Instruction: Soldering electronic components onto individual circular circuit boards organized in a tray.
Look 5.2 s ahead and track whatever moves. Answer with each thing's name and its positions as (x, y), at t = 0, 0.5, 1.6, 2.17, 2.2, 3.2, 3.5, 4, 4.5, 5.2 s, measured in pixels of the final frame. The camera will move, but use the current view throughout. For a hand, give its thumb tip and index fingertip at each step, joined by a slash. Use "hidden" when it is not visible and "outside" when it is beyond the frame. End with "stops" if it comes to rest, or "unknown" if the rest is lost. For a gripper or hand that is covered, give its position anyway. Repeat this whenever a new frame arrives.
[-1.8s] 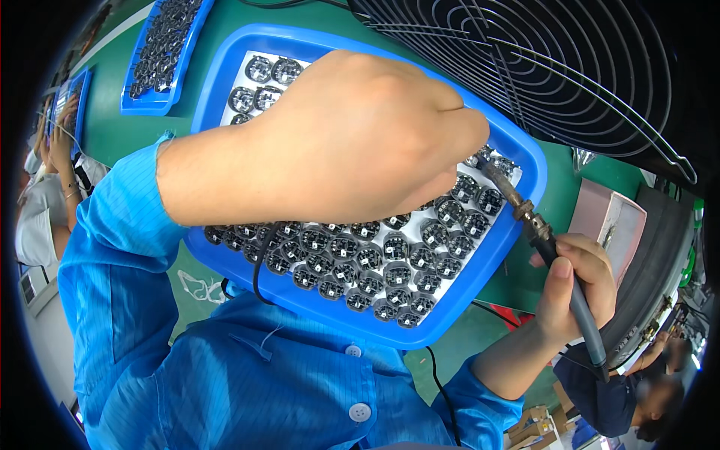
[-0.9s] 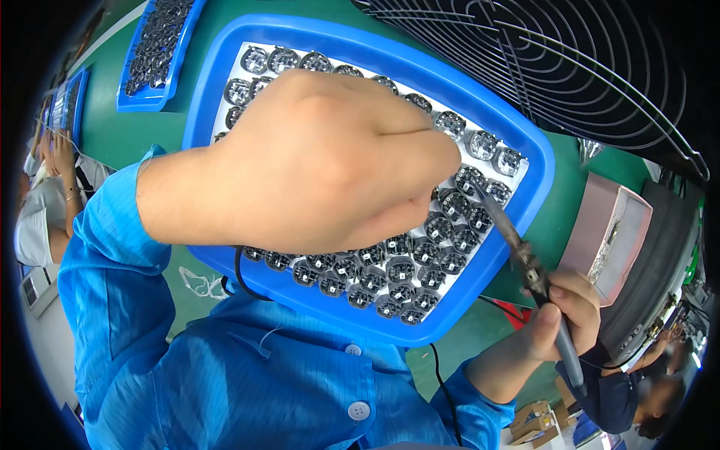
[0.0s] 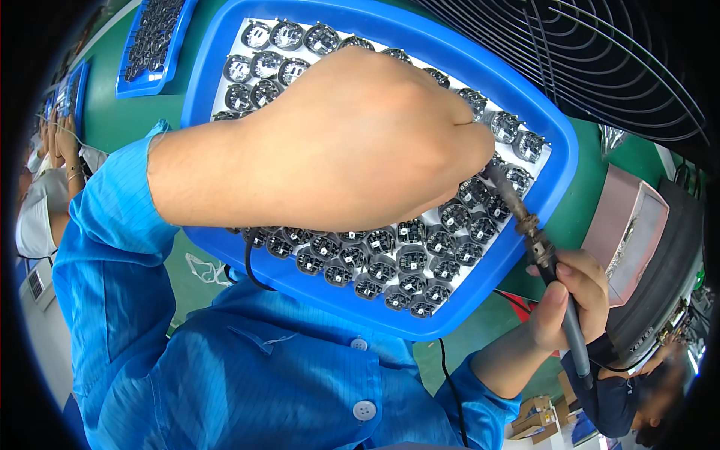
soldering iron: (542, 252) (546, 272) (523, 270) (511, 301) (511, 297) (507, 286) (506, 284) (498, 306) (497, 300) (504, 295)
solder wire in black sleeve: (248, 256) (245, 258) (254, 260) (255, 267) (254, 267) (261, 260) (261, 259) (269, 268) stops
left hand: (426, 157)/(451, 148) (423, 168)/(454, 156) (425, 190)/(449, 179) (402, 207)/(437, 204) (405, 205)/(441, 202) (409, 192)/(440, 187) (413, 193)/(444, 187) (405, 220)/(435, 218) (407, 213)/(435, 209) (411, 201)/(435, 205)
right hand: (547, 286)/(561, 272) (554, 312)/(567, 292) (522, 305)/(539, 292) (514, 342)/(533, 319) (513, 336)/(533, 316) (509, 311)/(527, 300) (504, 312)/(524, 300) (498, 338)/(516, 323) (496, 327)/(515, 313) (510, 323)/(526, 307)

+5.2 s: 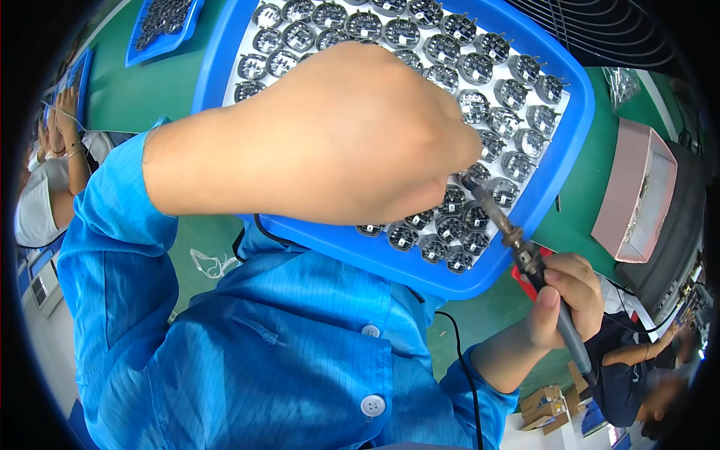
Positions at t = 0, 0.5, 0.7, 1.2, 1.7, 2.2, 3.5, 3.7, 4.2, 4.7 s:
soldering iron: (528, 259) (578, 266) (612, 266) (621, 278) (618, 281) (517, 271) (514, 259) (514, 257) (516, 254) (506, 287)
solder wire in black sleeve: (262, 231) (273, 241) (280, 242) (303, 236) (289, 233) (291, 247) (303, 241) (306, 239) (317, 241) hidden
left hand: (416, 154)/(443, 154) (423, 183)/(450, 175) (439, 200)/(445, 187) (476, 204)/(468, 187) (444, 167)/(476, 152) (392, 176)/(417, 159) (395, 166)/(409, 163) (396, 170)/(410, 165) (393, 169)/(414, 165) (405, 193)/(422, 193)
right hand: (538, 289)/(552, 272) (593, 314)/(596, 284) (614, 313)/(615, 286) (616, 314)/(614, 296) (612, 313)/(612, 300) (518, 300)/(540, 288) (517, 285)/(538, 272) (519, 283)/(539, 270) (522, 287)/(542, 273) (509, 317)/(527, 302)

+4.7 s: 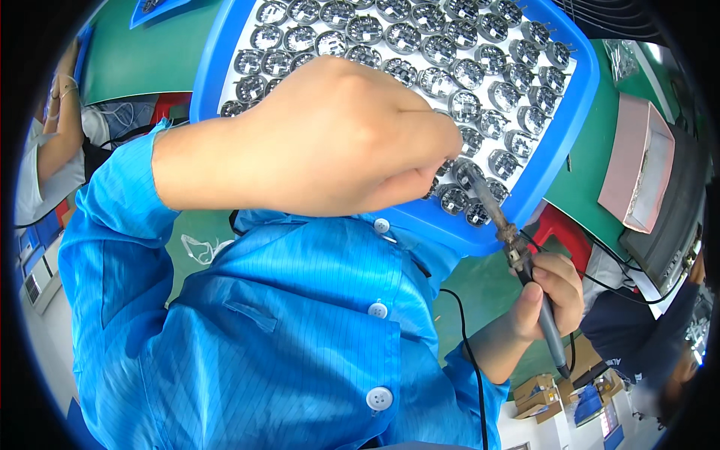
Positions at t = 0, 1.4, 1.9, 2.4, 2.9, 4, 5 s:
soldering iron: (519, 256) (508, 270) (504, 270) (507, 268) (527, 267) (541, 255) (560, 252)
left hand: (416, 152)/(436, 149) (411, 178)/(433, 176) (413, 180)/(431, 173) (417, 177)/(435, 171) (444, 192)/(458, 184) (471, 168)/(478, 159) (490, 151)/(469, 123)
right hand: (524, 287)/(540, 273) (515, 299)/(530, 283) (512, 296)/(527, 281) (518, 301)/(531, 286) (535, 299)/(547, 285) (554, 286)/(561, 271) (577, 292)/(579, 268)

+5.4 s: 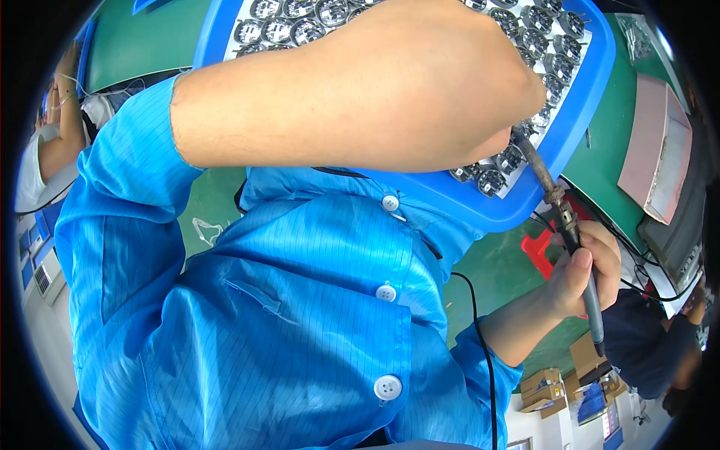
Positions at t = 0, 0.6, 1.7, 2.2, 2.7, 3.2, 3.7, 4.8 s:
soldering iron: (566, 223) (563, 219) (559, 255) (637, 260) (567, 210) (571, 210) (574, 210) (584, 199)
solder wire in black sleeve: (338, 171) (334, 170) hidden (316, 153) (322, 162) (317, 164) (322, 169) (326, 171)
left hand: (495, 125)/(474, 97) (481, 116)/(484, 104) (495, 98)/(517, 97) (481, 51)/(502, 49) (504, 80)/(523, 81) (487, 91)/(503, 84) (487, 98)/(498, 91) (502, 88)/(506, 78)
right hand: (581, 248)/(587, 234) (577, 249)/(583, 236) (582, 292)/(584, 273) (635, 298)/(635, 282) (573, 236)/(588, 229) (579, 239)/(593, 227) (583, 238)/(591, 228) (597, 228)/(603, 218)

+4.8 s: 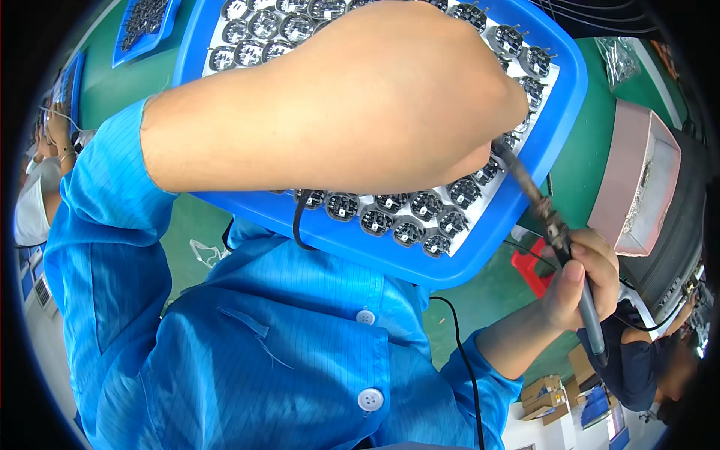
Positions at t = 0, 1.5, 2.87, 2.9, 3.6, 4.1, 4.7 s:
soldering iron: (556, 231) (566, 226) (572, 219) (571, 213) (576, 186) (581, 184) (585, 193)
solder wire in black sleeve: (297, 222) (303, 230) (313, 233) (313, 233) (326, 220) stops
left hand: (466, 129)/(469, 120) (470, 121)/(466, 107) (480, 102)/(469, 85) (482, 99)/(470, 83) (490, 82)/(472, 58) (485, 90)/(476, 72) (484, 85)/(488, 78)
right hand: (567, 260)/(577, 248) (582, 257)/(588, 243) (587, 250)/(594, 235) (588, 249)/(594, 234) (594, 223)/(600, 210) (604, 222)/(609, 209) (609, 243)/(612, 220)

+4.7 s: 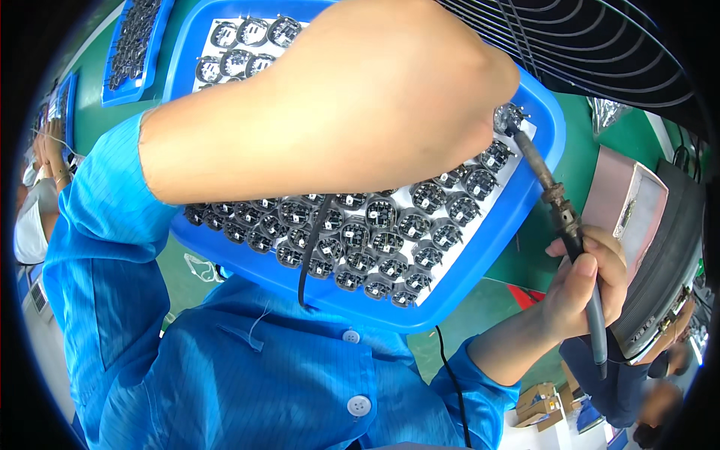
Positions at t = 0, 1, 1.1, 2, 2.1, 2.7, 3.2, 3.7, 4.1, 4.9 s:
soldering iron: (565, 219) (550, 250) (551, 253) (592, 308) (591, 310) (603, 240) (603, 242) (603, 240) (608, 236) (603, 227)
solder wire in black sleeve: (309, 247) (296, 252) (296, 252) (243, 273) (227, 276) (226, 250) (210, 208) (370, 172) stops
blue tray full of circular circuit boards: (356, 157) (356, 157) (356, 157) (356, 157) (356, 157) (356, 157) (385, 156) (342, 160) (260, 82) (165, 20)
left hand: (464, 117)/(468, 111) (452, 120)/(468, 117) (456, 112)/(477, 111) (340, 145)/(354, 133) (287, 176)/(289, 171) (205, 278)/(223, 238) (202, 165)/(229, 170) (204, 180)/(232, 165) (153, 170)/(174, 151) (141, 89)/(170, 89)
right hand: (587, 269)/(591, 245) (572, 284)/(573, 270) (575, 296)/(575, 277) (586, 339)/(590, 322) (585, 341)/(589, 322) (605, 297)/(601, 255) (610, 286)/(607, 247) (611, 270)/(609, 243) (616, 258)/(612, 234) (606, 254)/(599, 236)

